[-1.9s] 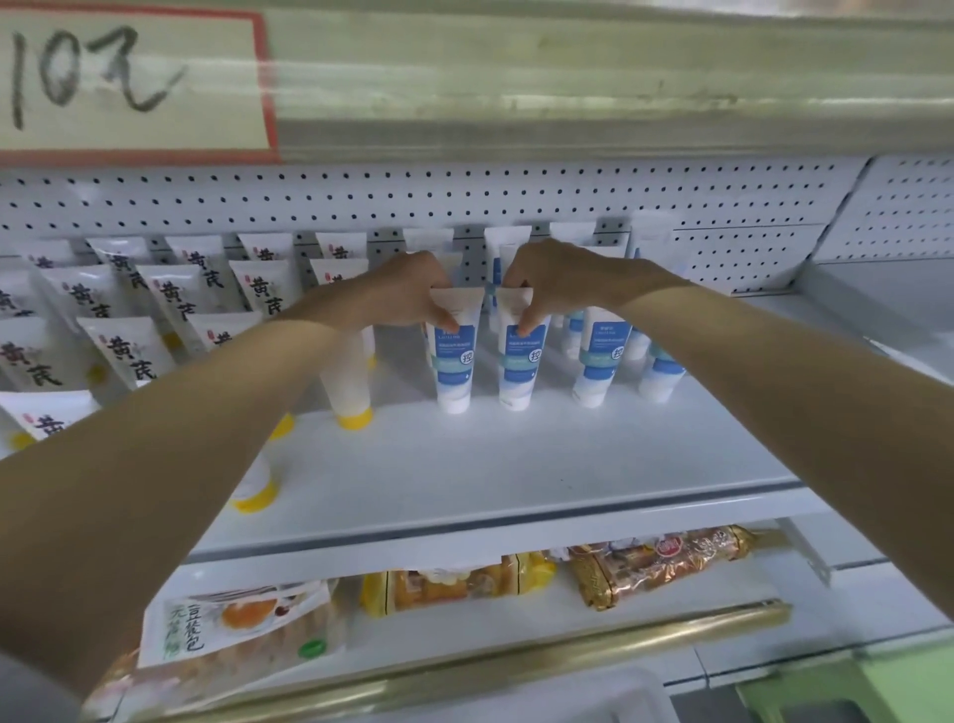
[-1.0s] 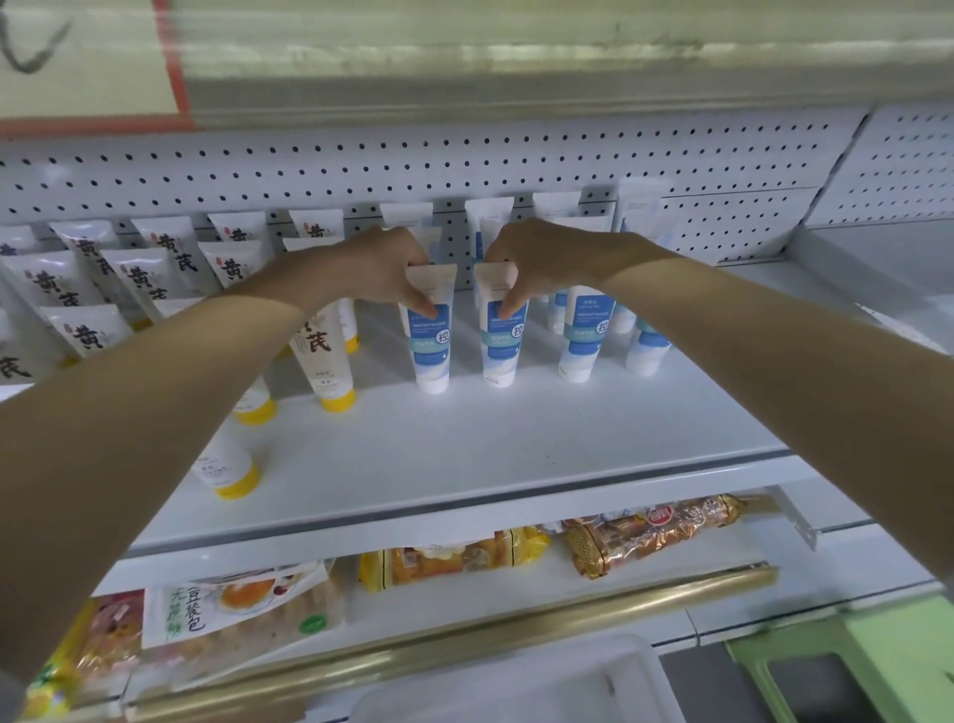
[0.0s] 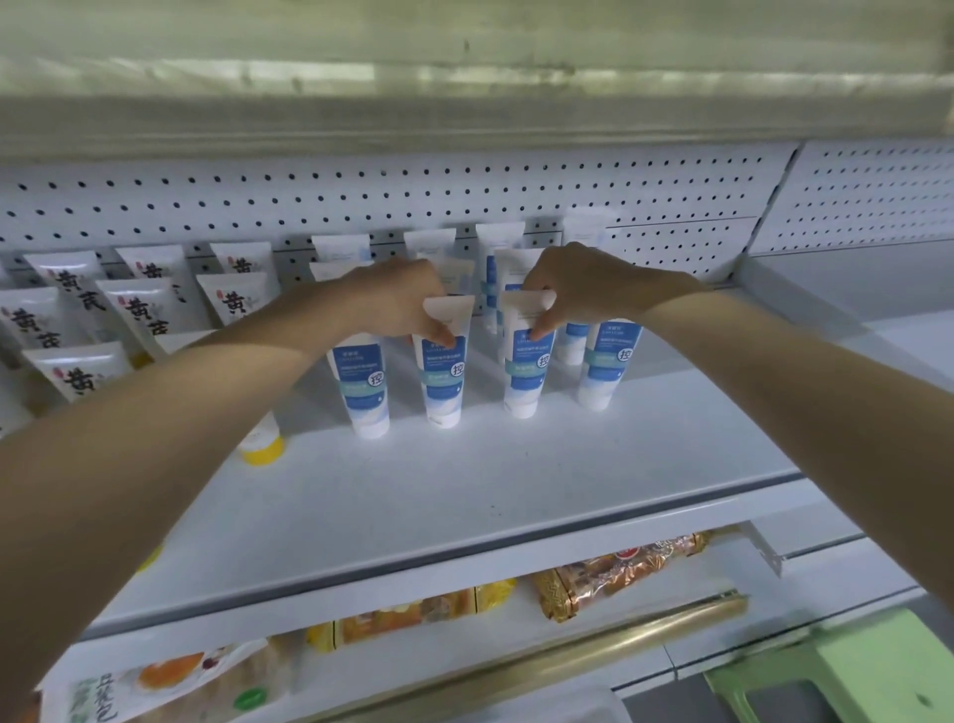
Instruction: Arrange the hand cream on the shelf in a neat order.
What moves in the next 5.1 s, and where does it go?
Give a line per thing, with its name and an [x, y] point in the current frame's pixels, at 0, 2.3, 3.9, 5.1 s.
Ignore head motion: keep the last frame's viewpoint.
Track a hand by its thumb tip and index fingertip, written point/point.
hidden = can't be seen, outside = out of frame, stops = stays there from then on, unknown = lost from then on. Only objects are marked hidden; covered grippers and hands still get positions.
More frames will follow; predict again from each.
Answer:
white and blue hand cream tube: [337, 283] [346, 301] stops
white and blue hand cream tube: [431, 249] [431, 249] [431, 249] [419, 276]
left hand: [455, 344]/[429, 334] [362, 284]/[317, 270] [340, 215]/[335, 211] [350, 241]/[352, 232]
right hand: [524, 334]/[522, 306] [438, 281]/[437, 267] [407, 237]/[412, 229] [423, 242]/[422, 233]

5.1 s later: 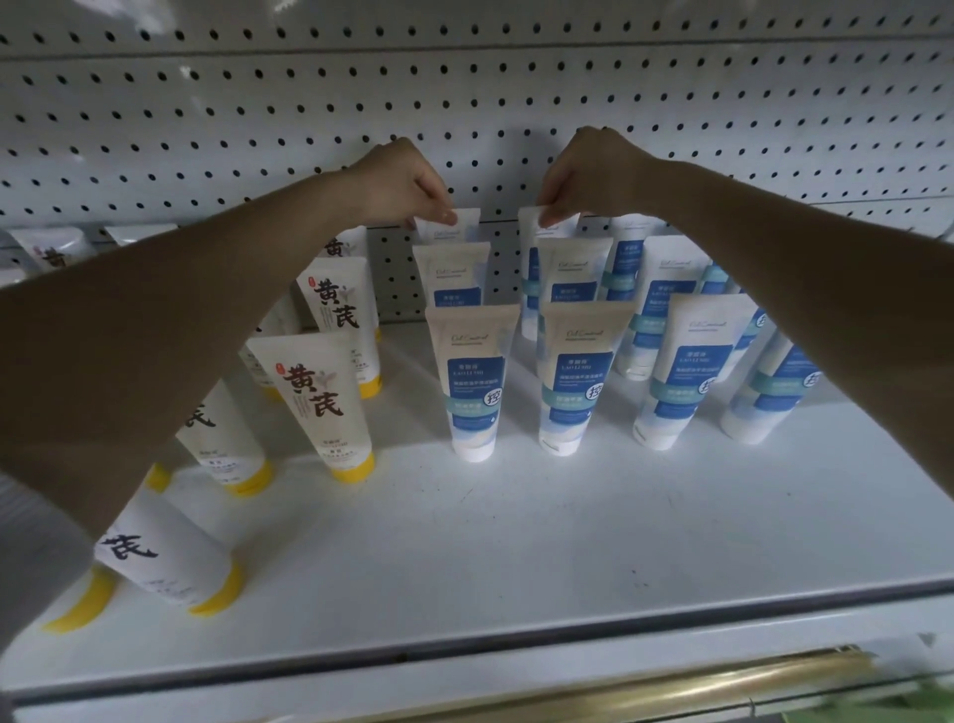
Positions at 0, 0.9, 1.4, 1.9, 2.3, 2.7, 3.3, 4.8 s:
white and blue hand cream tube: [540, 265] [533, 264] [533, 266] [538, 258] [537, 257] [536, 255] [559, 231] [559, 231]
white and blue hand cream tube: [628, 259] [628, 259] [628, 259] [628, 259] [634, 257] [630, 258] [668, 242] [668, 242]
left hand: [456, 219]/[457, 208] [455, 220]/[455, 216] [466, 214]/[464, 207] [565, 192]/[558, 185] [568, 212]/[554, 212] [564, 200]/[551, 205] [610, 239]/[597, 235] [593, 276]/[554, 277]
right hand: [543, 222]/[541, 211] [532, 221]/[530, 209] [529, 223]/[529, 210] [633, 197]/[631, 185] [631, 216]/[627, 203] [628, 214]/[624, 200] [675, 203]/[664, 193] [651, 265]/[648, 252]

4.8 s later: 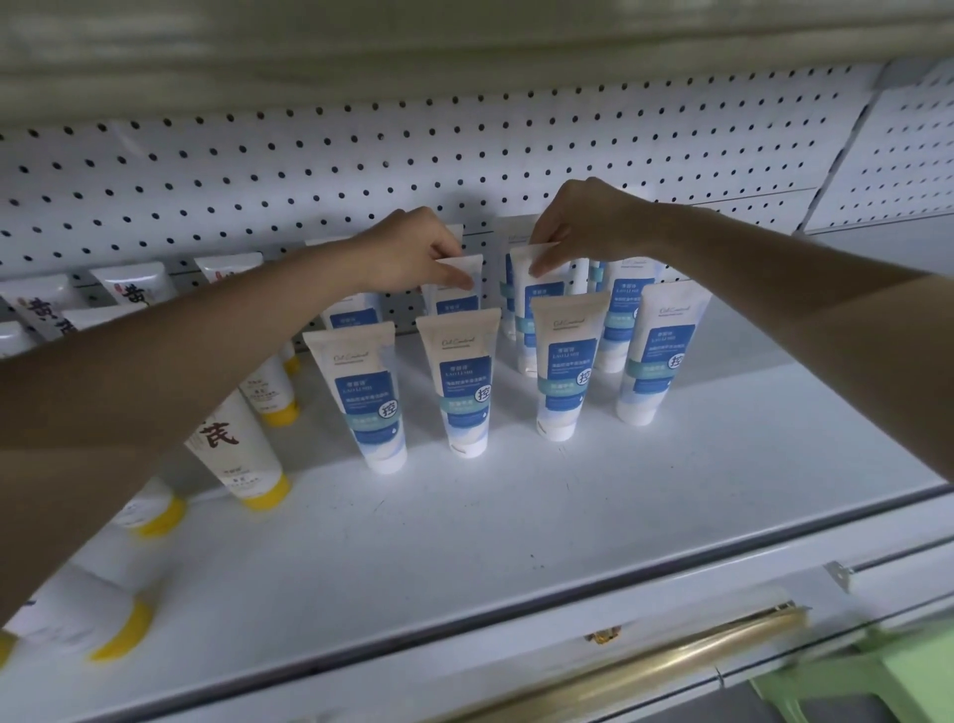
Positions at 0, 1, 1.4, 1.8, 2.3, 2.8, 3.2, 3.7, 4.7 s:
white and blue hand cream tube: [455, 304] [482, 312] stops
white and blue hand cream tube: [540, 300] [569, 287] stops
white and blue hand cream tube: [626, 304] [626, 304] [626, 304] [626, 304] [626, 304] [629, 276] [623, 276] [614, 274] [614, 274]
white and blue hand cream tube: [598, 274] [598, 274] [598, 274] [598, 274] [598, 274] [598, 274] [598, 274] [598, 274] [610, 225]
left hand: [477, 287]/[446, 291] [527, 371]/[471, 261] [641, 483]/[550, 284] [693, 415]/[613, 284] [597, 306]/[534, 272] [594, 316]/[534, 287] [589, 312]/[539, 281] [588, 278]/[540, 251] [601, 291]/[523, 265]
right hand: [532, 272]/[531, 260] [673, 294]/[652, 256] [818, 397]/[742, 280] [816, 344]/[761, 265] [638, 223]/[650, 242] [626, 253]/[634, 246] [626, 254]/[623, 252] [633, 153]/[626, 143] [597, 209]/[598, 206]

